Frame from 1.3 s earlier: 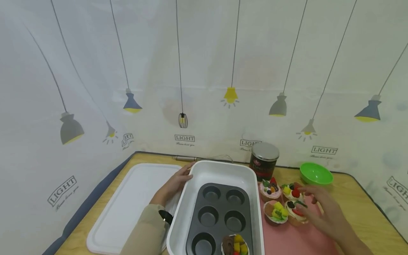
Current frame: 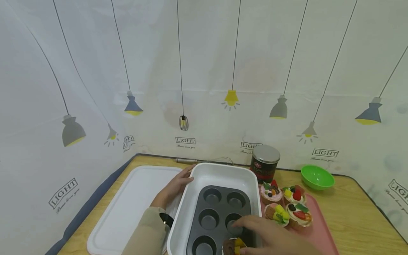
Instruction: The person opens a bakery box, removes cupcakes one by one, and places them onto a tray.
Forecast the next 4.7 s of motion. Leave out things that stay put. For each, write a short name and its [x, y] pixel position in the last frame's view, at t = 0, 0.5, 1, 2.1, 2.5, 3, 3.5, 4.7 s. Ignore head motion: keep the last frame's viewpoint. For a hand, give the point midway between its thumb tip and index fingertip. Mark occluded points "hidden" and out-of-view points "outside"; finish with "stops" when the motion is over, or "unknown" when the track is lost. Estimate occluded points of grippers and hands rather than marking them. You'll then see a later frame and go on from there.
right hand: [236, 230] [231, 242] stops

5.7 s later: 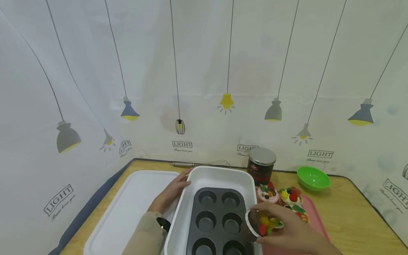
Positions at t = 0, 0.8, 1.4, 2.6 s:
chocolate cupcake with fruit topping: [263, 223] [283, 234] [283, 244] [283, 248]
right hand: [253, 218] [274, 224] [276, 236] [274, 241]

